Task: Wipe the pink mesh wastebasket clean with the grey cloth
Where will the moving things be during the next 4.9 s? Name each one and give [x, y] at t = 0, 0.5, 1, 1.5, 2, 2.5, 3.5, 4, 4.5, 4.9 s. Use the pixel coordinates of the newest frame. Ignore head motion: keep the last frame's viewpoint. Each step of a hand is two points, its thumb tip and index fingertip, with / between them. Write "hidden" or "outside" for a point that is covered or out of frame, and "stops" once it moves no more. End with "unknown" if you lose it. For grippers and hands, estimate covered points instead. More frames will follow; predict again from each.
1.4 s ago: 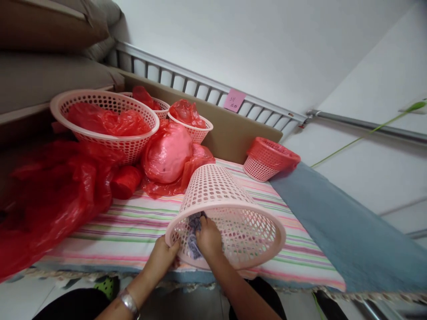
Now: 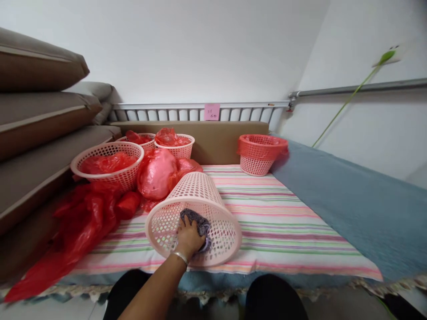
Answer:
grey cloth: [199, 228] [198, 230] [196, 219] [194, 210] [204, 231] [198, 209] [215, 243] [218, 243] [213, 239] [208, 237]

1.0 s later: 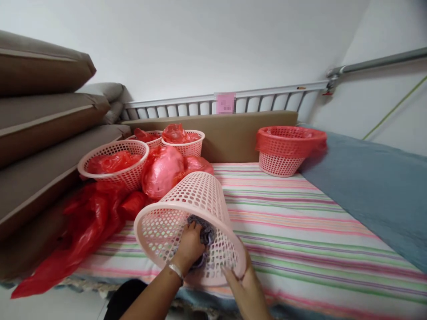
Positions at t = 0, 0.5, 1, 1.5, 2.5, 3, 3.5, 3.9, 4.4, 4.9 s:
pink mesh wastebasket: [193, 228] [198, 222] [197, 221] [200, 223] [203, 224] [203, 225] [204, 222] [201, 219] [204, 219] [205, 222]
grey cloth: [203, 227] [201, 216] [211, 242] [205, 216] [224, 260] [227, 262] [222, 255] [216, 251] stops
right hand: [226, 265]/[236, 244] [231, 248]/[228, 234] [231, 246]/[228, 236] [239, 238]/[236, 231] [238, 239]/[236, 229] [236, 240]/[235, 232] [236, 240]/[234, 233] [241, 268]/[242, 269] [224, 280]/[215, 276] [238, 274]/[240, 286]

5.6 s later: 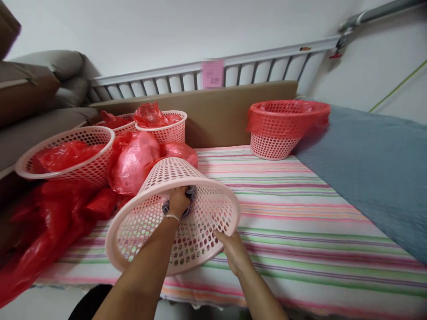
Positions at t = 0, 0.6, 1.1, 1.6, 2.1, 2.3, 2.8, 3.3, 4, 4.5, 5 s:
pink mesh wastebasket: [173, 216] [177, 224] [170, 231] [172, 228] [175, 232] [171, 230] [164, 232] [167, 241] [161, 235] [168, 234] [165, 235]
grey cloth: [185, 201] [202, 260] [180, 216] [182, 214] [198, 278] [186, 222] [174, 212] [198, 280] [171, 217] [200, 265] [178, 219]
left hand: [192, 191]/[190, 187] [200, 264]/[210, 257] [183, 203]/[183, 195] [189, 205]/[186, 201] [196, 275]/[205, 270] [183, 220]/[189, 208] [182, 202]/[179, 197] [199, 286]/[207, 279] [179, 202]/[176, 197] [195, 265]/[206, 251] [179, 199]/[176, 193]
right hand: [213, 230]/[213, 222] [219, 226]/[218, 219] [219, 233]/[213, 227] [219, 229]/[216, 223] [223, 229]/[221, 223] [218, 232]/[215, 225] [212, 230]/[210, 223] [213, 232]/[213, 226] [212, 234]/[210, 225] [215, 234]/[213, 226] [212, 239]/[210, 231]

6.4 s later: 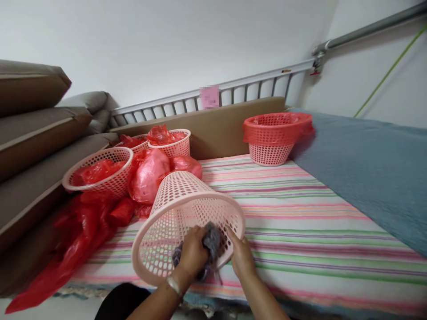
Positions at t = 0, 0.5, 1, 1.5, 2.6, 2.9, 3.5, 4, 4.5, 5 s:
pink mesh wastebasket: [187, 228] [181, 223] [183, 223] [183, 228] [189, 216] [190, 221] [178, 226] [187, 221] [185, 242] [178, 243]
grey cloth: [207, 248] [178, 214] [194, 223] [215, 270] [196, 213] [217, 257] [193, 215] [189, 210] [211, 269] [190, 226]
left hand: [203, 244]/[210, 236] [192, 201]/[189, 196] [198, 216]/[199, 211] [210, 274]/[221, 265] [202, 205]/[200, 201] [215, 256]/[224, 249] [194, 208]/[196, 198] [198, 202]/[196, 198] [216, 275]/[219, 269] [196, 204]/[193, 200]
right hand: [226, 228]/[224, 223] [220, 230]/[217, 228] [222, 229]/[221, 224] [225, 227]/[224, 225] [224, 229]/[226, 222] [224, 231]/[226, 224] [218, 233]/[217, 229] [219, 237]/[219, 228] [226, 231]/[224, 227] [222, 239]/[219, 232]

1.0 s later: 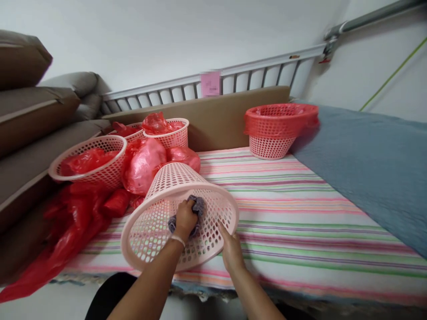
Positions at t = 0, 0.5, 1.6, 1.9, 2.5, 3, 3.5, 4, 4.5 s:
pink mesh wastebasket: [179, 218] [179, 224] [186, 211] [187, 216] [174, 221] [183, 215] [181, 238] [174, 239] [180, 230]
grey cloth: [191, 216] [211, 262] [193, 206] [213, 250] [190, 208] [186, 202] [207, 261] [186, 218] [195, 220]
left hand: [195, 209]/[196, 204] [206, 266]/[217, 258] [199, 198]/[198, 193] [211, 249]/[221, 243] [191, 201]/[194, 190] [195, 195]/[193, 190] [212, 268]/[215, 261] [193, 197]/[190, 192] [201, 210]/[200, 205]
right hand: [219, 223]/[218, 218] [223, 221]/[221, 218] [222, 222]/[224, 215] [221, 225]/[224, 217] [215, 227]/[214, 222] [216, 230]/[216, 221] [224, 225]/[222, 221] [219, 232]/[216, 225] [221, 228]/[217, 222]

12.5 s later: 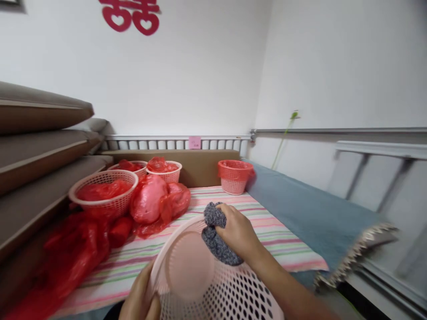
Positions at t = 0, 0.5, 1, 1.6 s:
pink mesh wastebasket: [210, 274] [177, 286] [172, 279] [176, 274]
grey cloth: [218, 235] [177, 238] [203, 244] [191, 226]
left hand: [157, 280]/[161, 251] [148, 245]/[154, 246] [130, 263]/[137, 258] [139, 238]/[144, 235]
right hand: [219, 225]/[213, 211] [180, 229]/[174, 215] [200, 229]/[198, 214] [190, 216]/[189, 203]

